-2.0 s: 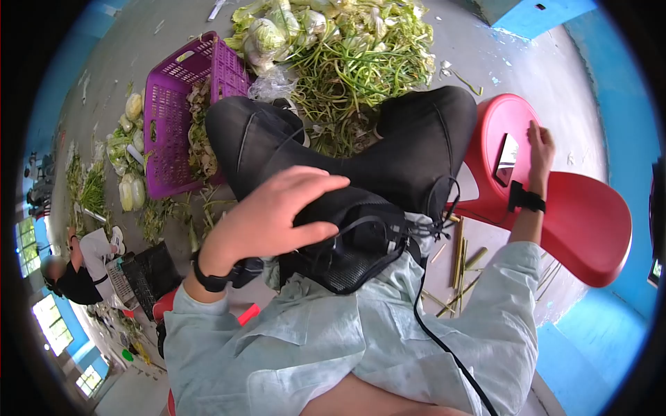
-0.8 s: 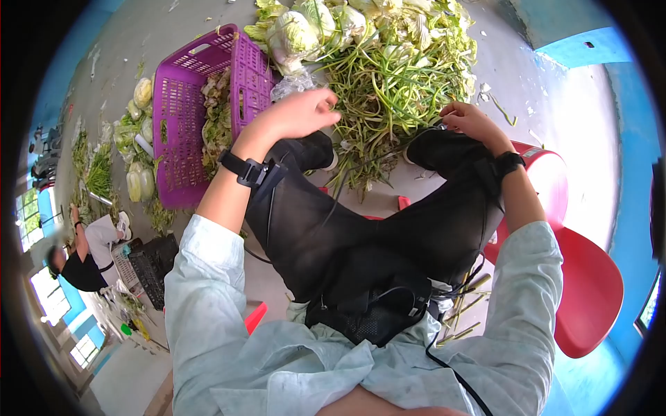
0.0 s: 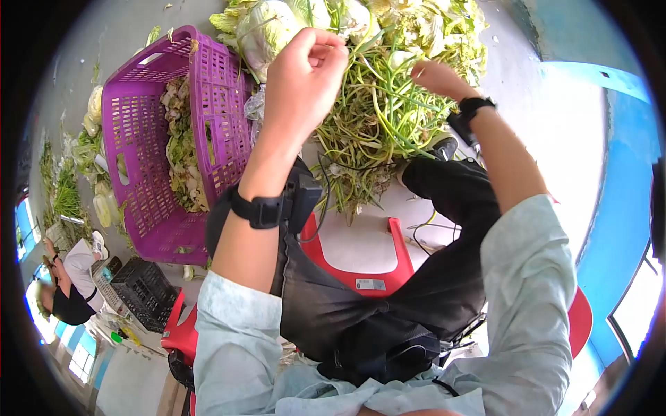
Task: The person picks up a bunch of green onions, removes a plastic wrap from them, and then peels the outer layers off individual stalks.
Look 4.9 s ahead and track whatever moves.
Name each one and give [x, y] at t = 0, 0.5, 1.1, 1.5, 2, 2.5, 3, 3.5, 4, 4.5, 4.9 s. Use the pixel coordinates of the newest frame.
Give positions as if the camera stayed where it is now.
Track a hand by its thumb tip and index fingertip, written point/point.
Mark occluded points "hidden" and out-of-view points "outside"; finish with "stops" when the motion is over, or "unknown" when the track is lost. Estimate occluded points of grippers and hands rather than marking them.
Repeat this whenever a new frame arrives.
bunch of green onions: hidden [380, 105] [411, 112] [364, 54] [360, 51] [382, 61] [436, 103] [442, 113] [431, 90] [401, 76] [390, 68]
left hand: [343, 49]/[340, 47] [355, 63]/[350, 55] [397, 123]/[391, 112] [372, 66]/[362, 61] [378, 54]/[357, 49] [397, 66]/[384, 75] [437, 117]/[441, 114] [440, 133]/[443, 132] [439, 114]/[439, 109] [425, 79]/[427, 84] [415, 73]/[420, 80]
right hand: [414, 78]/[412, 74] [386, 122]/[394, 114] [432, 114]/[427, 100] [402, 106]/[406, 102] [389, 124]/[395, 124] [444, 88]/[434, 93] [460, 80]/[448, 88] [477, 83]/[459, 81] [437, 89]/[417, 94] [431, 104]/[428, 104] [411, 128]/[415, 122]

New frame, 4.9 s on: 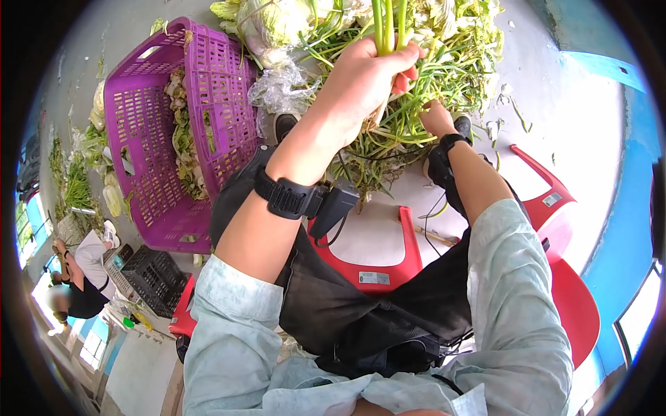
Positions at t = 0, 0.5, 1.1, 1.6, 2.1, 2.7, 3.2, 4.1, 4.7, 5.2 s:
bunch of green onions: [386, 46] [389, 50] [407, 72] [382, 54] [356, 38] [360, 37] [379, 64] [374, 50] [354, 42] [425, 82]
left hand: [415, 51]/[422, 59] [416, 66]/[419, 68] [427, 59]/[429, 73] [402, 56]/[404, 52] [377, 35]/[378, 28] [386, 38]/[386, 31] [400, 77]/[397, 70] [387, 32]/[389, 34] [370, 21]/[369, 24] [456, 95]/[449, 86]
right hand: [421, 113]/[426, 107] [478, 89]/[482, 93] [469, 79]/[466, 78] [414, 119]/[411, 112] [411, 76]/[411, 92] [428, 89]/[427, 97] [451, 95]/[437, 85] [435, 102]/[427, 90] [480, 66]/[464, 60] [495, 52]/[484, 53]

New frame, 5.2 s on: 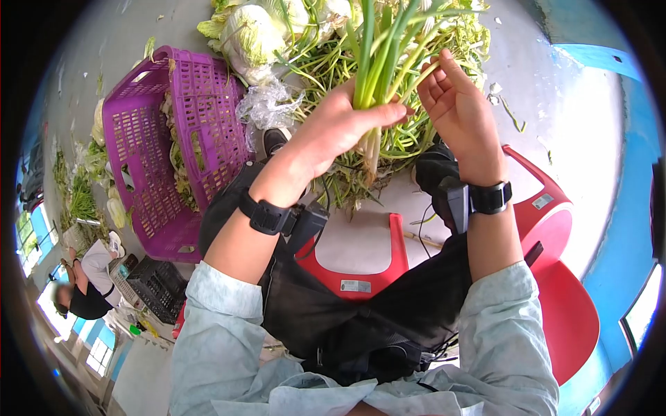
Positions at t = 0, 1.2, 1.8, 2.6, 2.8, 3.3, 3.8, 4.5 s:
bunch of green onions: [371, 98] [375, 94] [364, 92] [315, 74] [315, 73] [354, 92] [355, 94] [369, 93]
left hand: [401, 107]/[400, 97] [399, 122]/[395, 100] [387, 110]/[394, 106] [329, 56]/[339, 52] [329, 58]/[336, 48] [372, 102]/[395, 92] [380, 102]/[390, 90] [393, 123]/[392, 101]
right hand: [451, 53]/[439, 56] [380, 93]/[366, 81] [365, 92]/[368, 94] [345, 126]/[355, 117] [339, 129]/[350, 111] [393, 75]/[371, 82] [388, 81]/[377, 82] [370, 92]/[364, 85]

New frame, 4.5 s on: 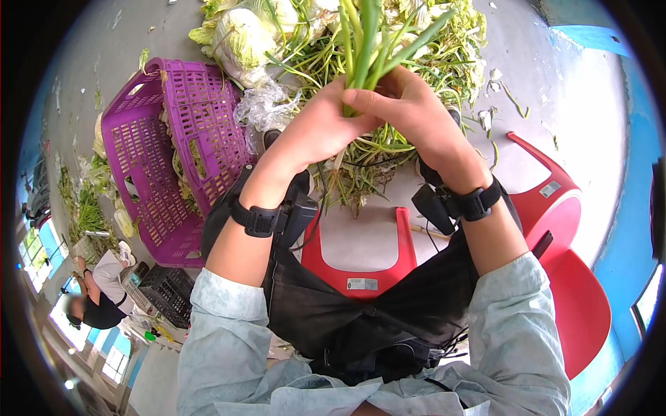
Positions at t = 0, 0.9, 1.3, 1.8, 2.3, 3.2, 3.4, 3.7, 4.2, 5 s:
bunch of green onions: [357, 87] [371, 106] [370, 103] [330, 84] [255, 83] [222, 94] [249, 85] [268, 90] [278, 66] [309, 68]
clear plastic wrap: [267, 107] [267, 107] [267, 107] [267, 107] [267, 107] [254, 101] [250, 103] [254, 92] [363, 79] [405, 70]
left hand: [384, 117]/[383, 95] [393, 130]/[400, 112] [393, 141]/[397, 128] [355, 98]/[349, 85] [257, 83]/[256, 83] [232, 103]/[220, 102] [260, 99]/[245, 94] [270, 95]/[268, 88] [314, 52]/[310, 55] [348, 59]/[341, 59]
right hand: [355, 87]/[351, 80] [383, 92]/[363, 76] [351, 97]/[355, 83] [298, 71]/[311, 63] [319, 87]/[324, 91] [268, 100]/[272, 94] [271, 91]/[276, 84] [316, 79]/[319, 70] [430, 54]/[430, 49] [466, 73]/[465, 61]

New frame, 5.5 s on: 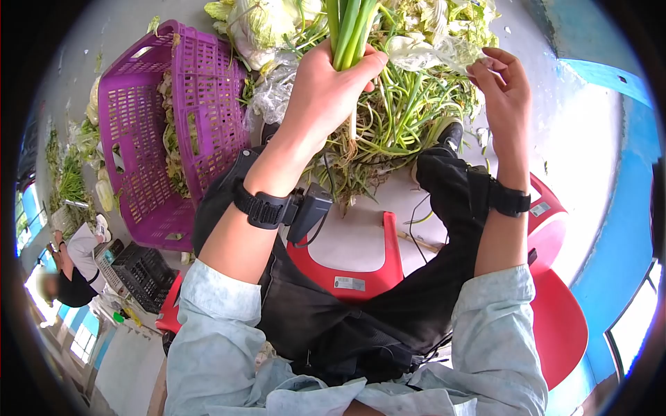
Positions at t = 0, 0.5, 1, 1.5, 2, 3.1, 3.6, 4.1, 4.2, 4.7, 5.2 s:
bunch of green onions: [344, 62] [323, 58] [353, 74] [349, 69] [319, 60] [372, 66] [391, 69] [420, 70] [424, 70] [423, 65] [408, 66]
clear plastic wrap: [432, 54] [404, 55] [419, 48] [418, 54] [393, 51] [382, 76] [385, 73] [375, 52] [379, 53] [381, 63] [386, 70]
left hand: [385, 58]/[375, 58] [363, 49]/[352, 46] [383, 82]/[370, 65] [385, 62]/[378, 67] [345, 51]/[342, 47] [361, 53]/[386, 59] [379, 56]/[390, 58] [321, 23]/[322, 25] [341, 26]/[338, 28] [376, 48]/[370, 56] [400, 76]/[405, 71]
right hand: [480, 64]/[483, 51] [466, 49]/[458, 27] [468, 45]/[469, 33] [475, 46]/[476, 38] [465, 50]/[462, 34] [377, 68]/[379, 58] [388, 67]/[372, 61] [421, 62]/[399, 51] [423, 58]/[404, 52] [413, 59]/[405, 58] [396, 77]/[409, 57]

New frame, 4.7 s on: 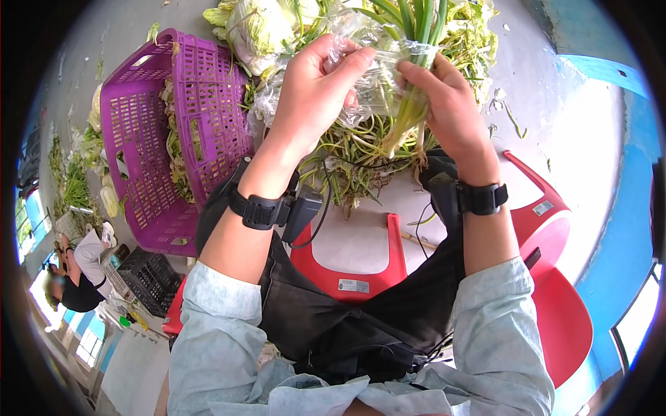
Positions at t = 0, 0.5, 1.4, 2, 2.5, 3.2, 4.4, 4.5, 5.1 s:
bunch of green onions: [419, 69] [405, 69] [360, 70] [350, 71] [371, 72] [374, 72] [362, 66] [361, 66] [382, 82]
clear plastic wrap: [377, 69] [382, 75] [359, 85] [356, 78] [386, 77] [384, 75] [371, 67] [370, 67] [386, 72]
left hand: [371, 54]/[366, 62] [395, 80]/[401, 76] [385, 85]/[381, 77] [374, 79]/[378, 65] [396, 86]/[392, 63] [399, 93]/[392, 66] [376, 64]/[380, 57] [374, 63]/[378, 58] [389, 81]/[401, 85]
right hand: [408, 63]/[401, 62] [393, 81]/[406, 61] [368, 107]/[374, 62] [374, 78]/[375, 71] [423, 56]/[408, 57] [407, 59]/[391, 66] [394, 59]/[381, 66] [392, 65]/[385, 71] [404, 73]/[404, 77]

